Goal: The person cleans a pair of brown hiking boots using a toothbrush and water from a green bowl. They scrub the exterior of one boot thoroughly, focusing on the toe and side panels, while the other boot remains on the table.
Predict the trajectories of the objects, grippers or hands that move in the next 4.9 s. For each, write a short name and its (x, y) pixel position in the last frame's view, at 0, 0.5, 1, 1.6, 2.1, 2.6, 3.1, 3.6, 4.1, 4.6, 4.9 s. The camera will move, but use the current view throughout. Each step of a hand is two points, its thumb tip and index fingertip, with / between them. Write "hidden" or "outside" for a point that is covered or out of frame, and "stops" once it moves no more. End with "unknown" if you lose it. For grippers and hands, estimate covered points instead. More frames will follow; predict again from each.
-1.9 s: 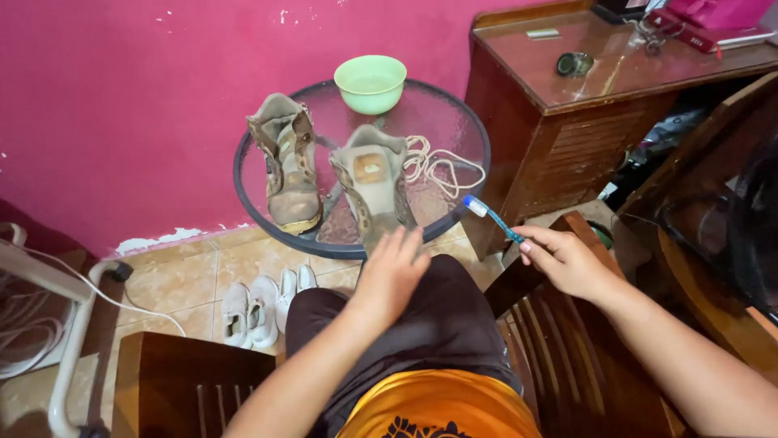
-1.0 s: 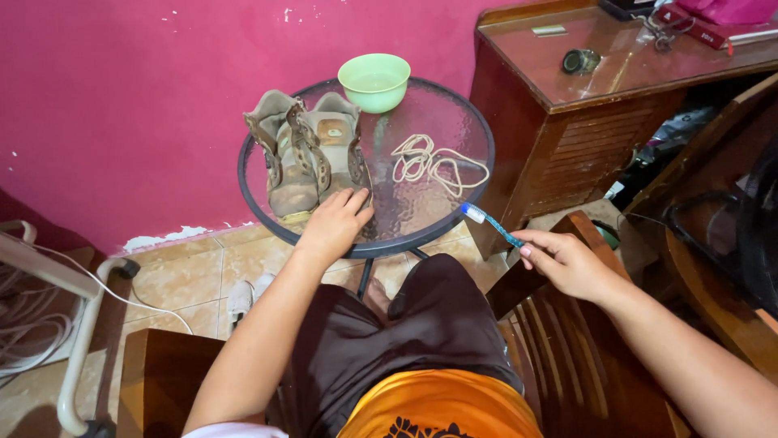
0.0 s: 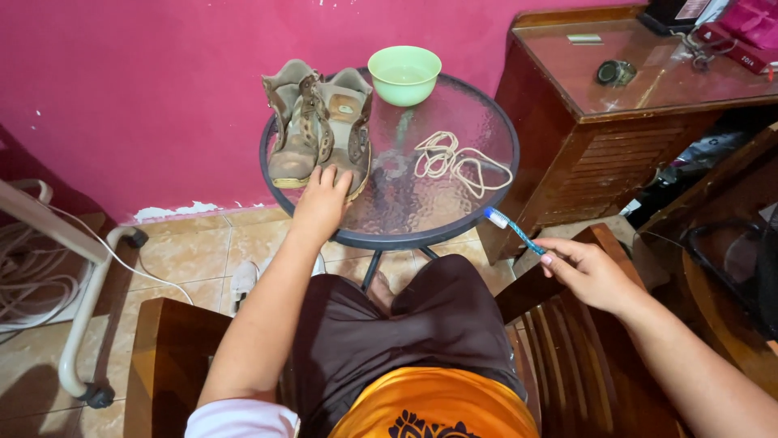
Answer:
left hand: (349, 206)/(348, 175) (341, 194)/(344, 166) (325, 198)/(326, 169) (307, 172)/(246, 150) (314, 178)/(265, 152) (301, 172)/(255, 151) (320, 177)/(292, 163) (327, 180)/(295, 159) (323, 179)/(285, 155) (361, 241)/(342, 242) (346, 246)/(339, 234)

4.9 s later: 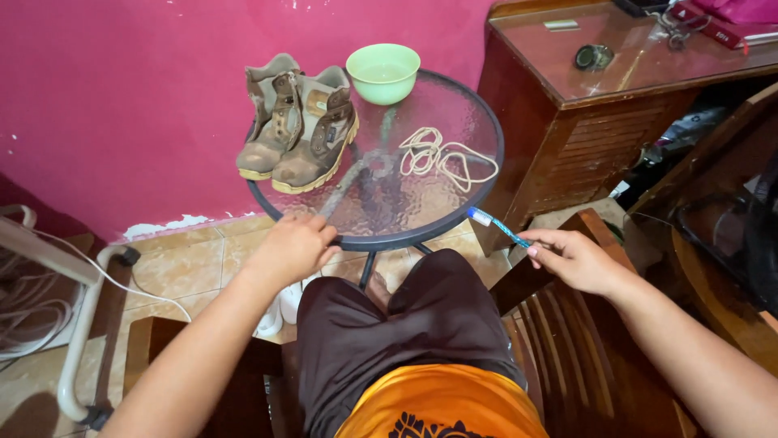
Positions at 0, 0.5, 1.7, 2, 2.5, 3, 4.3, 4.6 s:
blue toothbrush: (503, 227) (493, 216) (377, 51) (389, 55) (401, 61) (403, 64) (409, 196) (416, 205)
brown hiking boot: (316, 135) (313, 130) (291, 133) (301, 136) (310, 131) (326, 118) (373, 159) (380, 160)
left hand: (336, 250)/(328, 238) (305, 193)/(282, 159) (321, 203)/(283, 181) (327, 207)/(293, 185) (329, 206)/(299, 175) (350, 187)/(315, 158) (401, 230)/(354, 203) (408, 233)/(358, 203)
right hand: (533, 249)/(516, 238) (515, 239)/(502, 226) (396, 54)/(388, 54) (405, 46)/(406, 53) (420, 58)/(420, 60) (418, 68)/(418, 70) (434, 203)/(421, 198) (440, 208)/(430, 202)

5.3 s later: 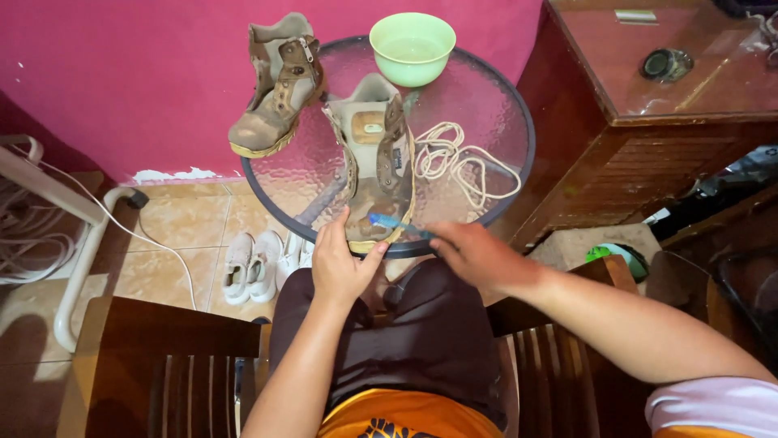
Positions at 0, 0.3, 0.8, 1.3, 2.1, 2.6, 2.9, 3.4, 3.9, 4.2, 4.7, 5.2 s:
blue toothbrush: (407, 227) (406, 227) (432, 208) (433, 207) (429, 221) (420, 196) (410, 205) (389, 225) (400, 215) (398, 212) (412, 202) (400, 218)
left hand: (386, 245)/(347, 209) (391, 238)/(349, 204) (398, 238)/(355, 196) (395, 244)/(357, 197) (392, 243)/(356, 199) (398, 248)/(354, 200) (395, 253)/(354, 205) (397, 254)/(354, 206) stops
right hand: (428, 245)/(416, 233) (430, 243)/(417, 229) (458, 214)/(449, 206) (465, 211)/(455, 202) (457, 219)/(451, 213) (447, 215)/(435, 195) (447, 224)/(426, 213) (439, 230)/(410, 221) (445, 230)/(419, 217) (441, 230)/(419, 220) (450, 215)/(431, 205) (448, 232)/(415, 215)

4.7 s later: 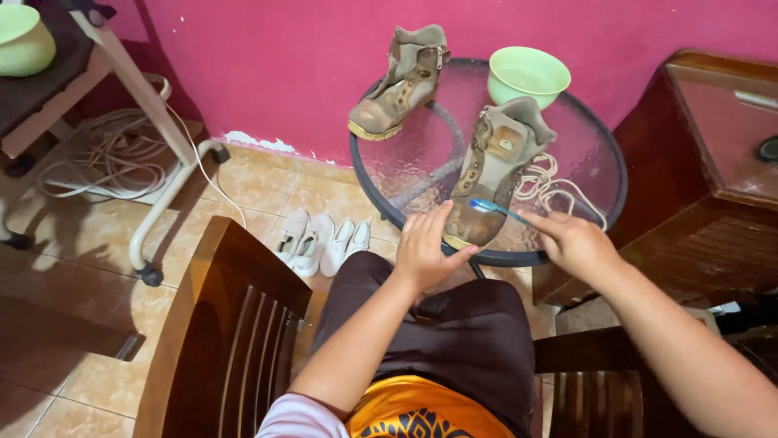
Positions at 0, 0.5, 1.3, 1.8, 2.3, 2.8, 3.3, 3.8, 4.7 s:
blue toothbrush: (504, 212) (489, 223) (499, 235) (490, 235) (488, 242) (483, 237) (481, 198) (473, 202) (466, 209)
left hand: (477, 251)/(452, 203) (472, 249)/(449, 203) (471, 252)/(447, 203) (471, 252)/(449, 203) (469, 252)/(448, 204) (471, 252)/(450, 204) (470, 255)/(435, 192) stops
right hand: (539, 233)/(523, 219) (532, 248)/(506, 224) (527, 256)/(511, 240) (521, 254)/(509, 240) (527, 259)/(508, 244) (522, 261)/(509, 247) (515, 203)/(513, 202) (498, 199)/(499, 197) (490, 200)/(483, 198)

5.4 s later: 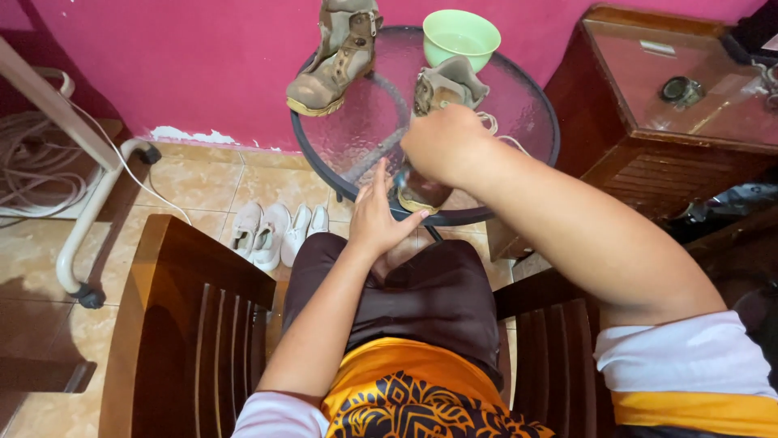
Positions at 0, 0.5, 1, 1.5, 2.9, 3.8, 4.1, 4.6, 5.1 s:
blue toothbrush: (402, 174) (413, 184) (417, 185) (416, 183) (440, 188) (449, 192) (447, 189) (469, 188) (442, 206)
left hand: (425, 218)/(379, 157) (425, 217)/(389, 160) (423, 217)/(389, 161) (423, 216)/(389, 160) (424, 216)/(402, 168) (430, 210)/(403, 170) (431, 212)/(401, 168) (431, 213)/(407, 166) (432, 212)/(408, 168)
right hand: (426, 149)/(431, 160) (444, 170)/(450, 182) (434, 176)/(448, 175) (445, 169)/(452, 172) (471, 201)/(459, 192) (475, 202)/(460, 194) (475, 201)/(462, 193) (487, 204)/(478, 196) (461, 220)/(450, 210)

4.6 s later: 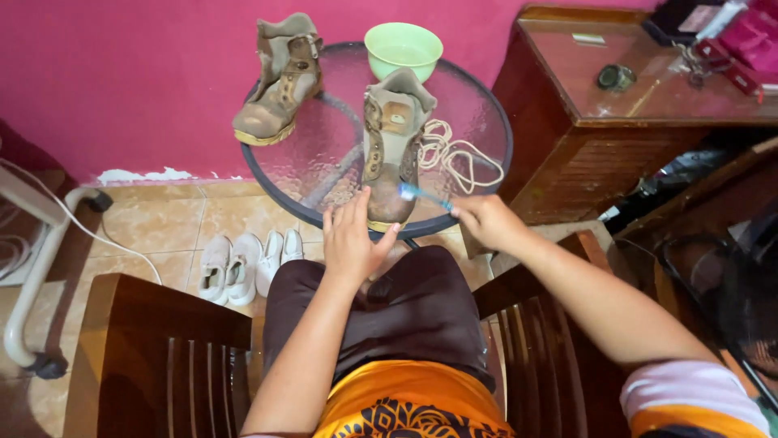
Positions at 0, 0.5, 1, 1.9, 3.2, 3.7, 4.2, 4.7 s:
blue toothbrush: (433, 200) (409, 222) (431, 198) (426, 201) (428, 202) (416, 210) stops
right hand: (453, 213)/(443, 206) (429, 233)/(417, 225) (453, 215)/(437, 197) (442, 220)/(430, 203) (441, 220)/(428, 206) (427, 228)/(414, 211) (433, 230)/(418, 216) (440, 228)/(426, 214)

